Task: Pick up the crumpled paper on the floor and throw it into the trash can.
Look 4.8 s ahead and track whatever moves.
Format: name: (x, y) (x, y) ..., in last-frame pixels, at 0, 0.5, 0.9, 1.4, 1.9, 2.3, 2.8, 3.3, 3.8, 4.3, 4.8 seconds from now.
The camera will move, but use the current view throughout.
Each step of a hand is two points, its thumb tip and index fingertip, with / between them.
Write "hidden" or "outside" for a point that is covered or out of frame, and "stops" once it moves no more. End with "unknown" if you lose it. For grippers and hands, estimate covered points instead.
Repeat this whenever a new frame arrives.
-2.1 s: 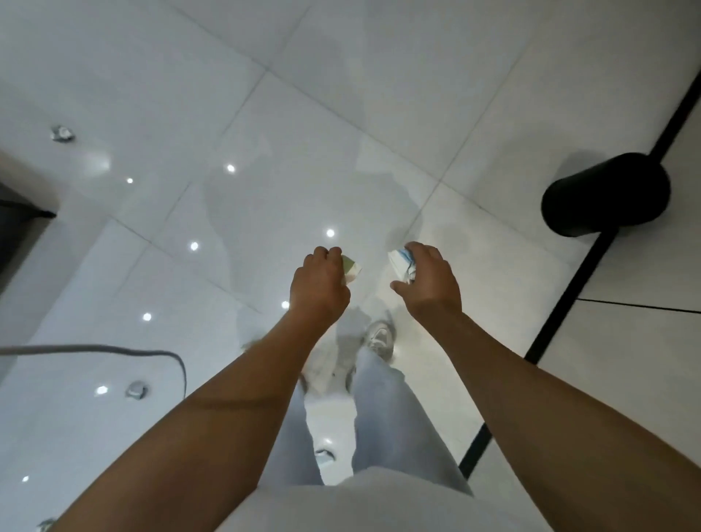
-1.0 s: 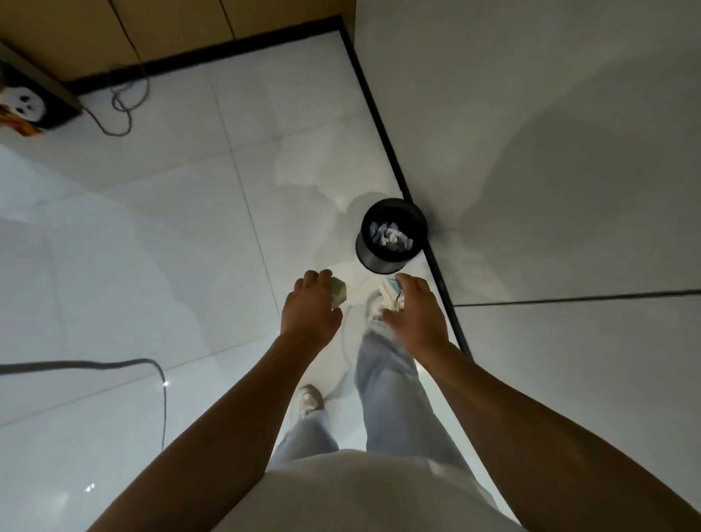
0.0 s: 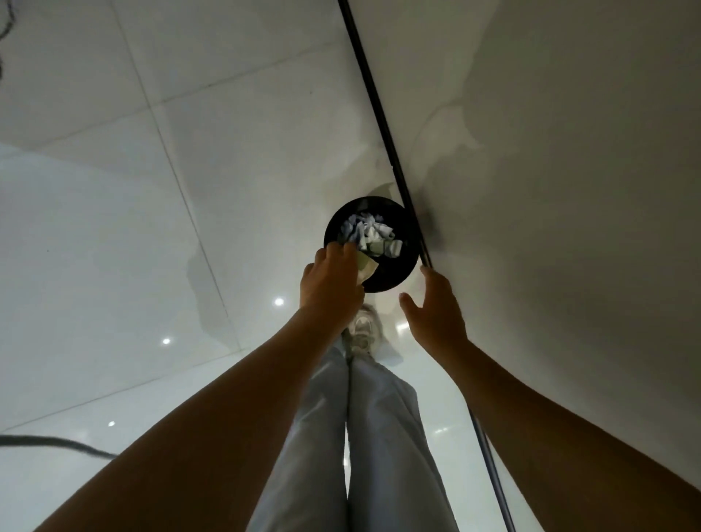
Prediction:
left hand: (360, 280)/(352, 240) (382, 272)/(385, 233) (419, 319)/(438, 252) outside outside outside outside outside outside outside outside
right hand: (402, 290)/(424, 261) (421, 303)/(446, 269) (473, 395)/(534, 326) outside outside outside outside outside outside outside outside

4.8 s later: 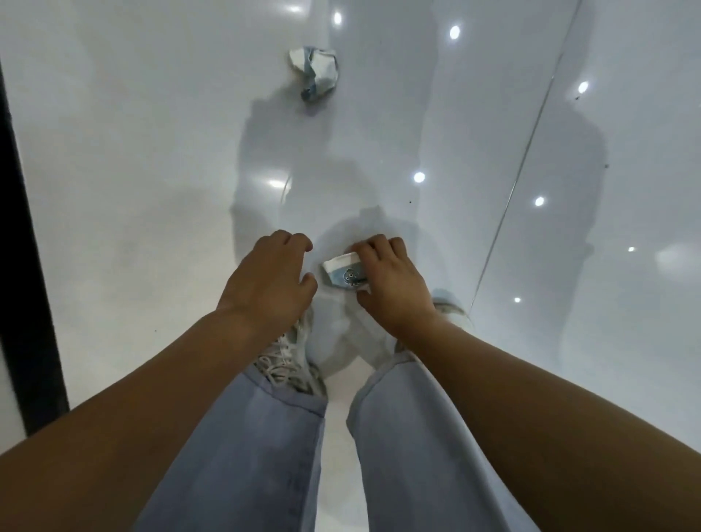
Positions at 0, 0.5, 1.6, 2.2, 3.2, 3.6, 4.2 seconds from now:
flattened blue and white paper cup: (346, 272) (324, 273) (229, 125) (129, 78) hidden hidden hidden
small crumpled white and blue paper wad: (317, 72) (317, 72) (305, 57) (270, 52) hidden hidden hidden
left hand: (311, 267)/(309, 235) (314, 296)/(323, 216) (255, 153)/(216, 113) (153, 136)/(95, 78) unknown
right hand: (365, 285)/(356, 249) (324, 301)/(317, 224) (308, 92)/(297, 16) (240, 14)/outside unknown

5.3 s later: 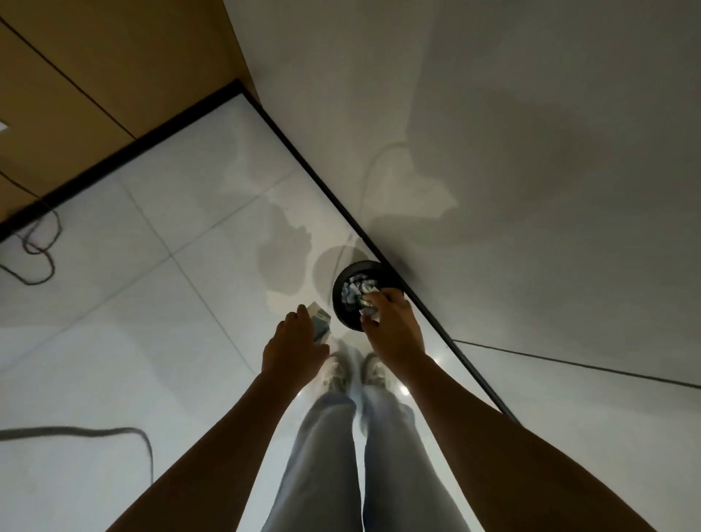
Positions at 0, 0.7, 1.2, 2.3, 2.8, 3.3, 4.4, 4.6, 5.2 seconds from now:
flattened blue and white paper cup: (318, 322) (367, 294) hidden hidden hidden hidden hidden hidden hidden
left hand: (327, 339)/(306, 310) (373, 306)/(356, 275) (382, 305)/(377, 285) outside outside outside outside outside outside
right hand: (366, 313)/(365, 294) (389, 297)/(388, 284) (409, 321)/(411, 297) outside outside outside outside outside outside

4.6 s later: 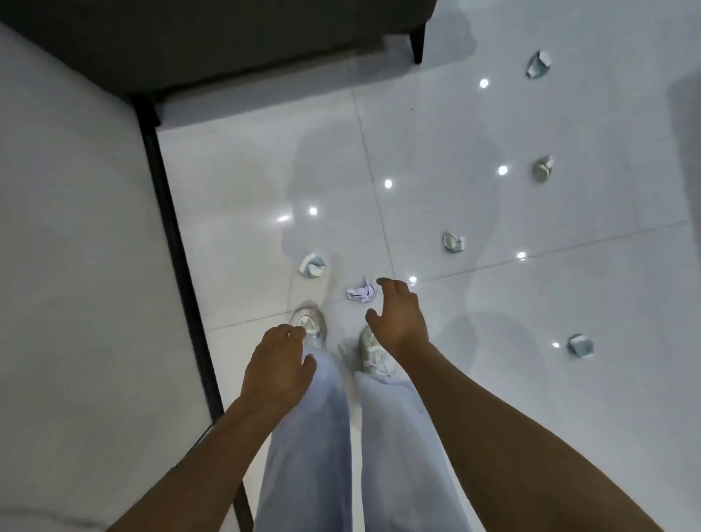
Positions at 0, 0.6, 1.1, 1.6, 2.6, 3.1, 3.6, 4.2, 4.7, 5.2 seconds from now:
crumpled purple paper: (361, 292) (360, 293) (331, 292) (295, 295) (297, 287) (335, 243) (435, 398) outside outside outside
crumpled blue and white paper cup: (313, 265) (313, 265) (313, 265) (313, 265) (325, 275) (372, 255) (497, 495) outside outside outside
left hand: (310, 349)/(303, 326) (329, 296)/(326, 284) (334, 305)/(325, 280) (300, 301)/(292, 284) (300, 291)/(294, 273) (335, 254)/(338, 227) (438, 422)/(444, 375) outside outside outside
right hand: (374, 309)/(380, 278) (359, 297)/(367, 276) (321, 297)/(332, 285) (307, 287)/(315, 274) (320, 279)/(321, 265) (358, 256)/(374, 233) (483, 510)/(531, 478) outside outside outside

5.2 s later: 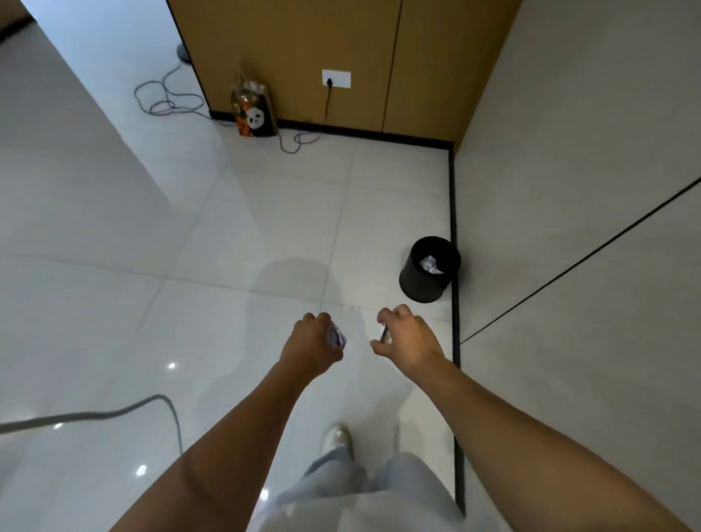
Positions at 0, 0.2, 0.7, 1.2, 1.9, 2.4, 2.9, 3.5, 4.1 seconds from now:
crumpled purple paper: (335, 337) (359, 283) (418, 194) (425, 201) (450, 227) hidden hidden hidden hidden
crumpled blue and white paper cup: (387, 333) (406, 280) (454, 193) (452, 199) hidden hidden hidden hidden hidden
left hand: (338, 348)/(330, 323) (362, 291)/(355, 270) (422, 200)/(414, 190) (428, 205)/(422, 194) (449, 233)/(445, 217) (423, 207)/(417, 200) (341, 239)/(329, 238) (193, 469)/(176, 477) outside
right hand: (372, 340)/(380, 320) (392, 287)/(401, 273) (444, 201)/(448, 195) (446, 201)/(451, 199) (463, 229)/(465, 226) (435, 207)/(435, 201) (356, 224)/(345, 216) (203, 431)/(180, 423) outside

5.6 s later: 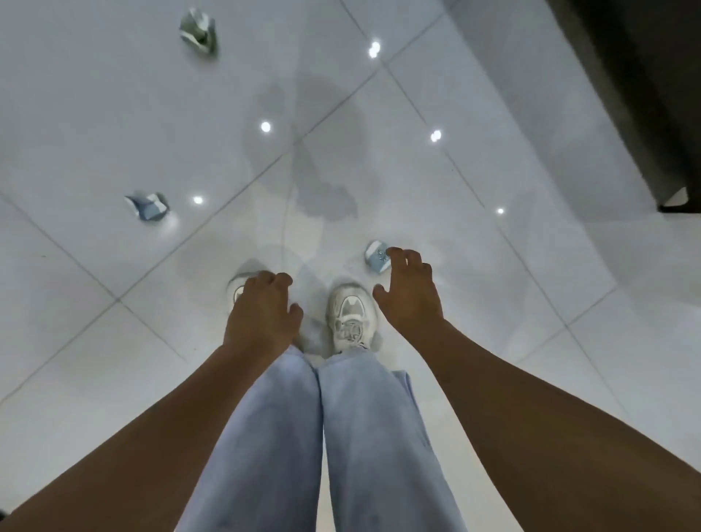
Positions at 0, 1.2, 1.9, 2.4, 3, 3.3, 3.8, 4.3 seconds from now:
crushed blue paper cup: (377, 257) (260, 238) (21, 272) (33, 236) (122, 248) (41, 250) outside hidden
crushed blue paper cup with white base: (148, 206) (148, 206) (148, 206) (148, 206) (146, 222) (36, 204) hidden hidden
left hand: (295, 301)/(289, 279) (248, 253)/(249, 214) outside (26, 237)/(7, 214) (106, 250)/(76, 228) outside unknown
right hand: (380, 285)/(390, 251) (235, 248)/(247, 219) (2, 196)/(22, 159) (74, 198)/(66, 166) (147, 225)/(131, 208) (39, 221)/(10, 188) unknown

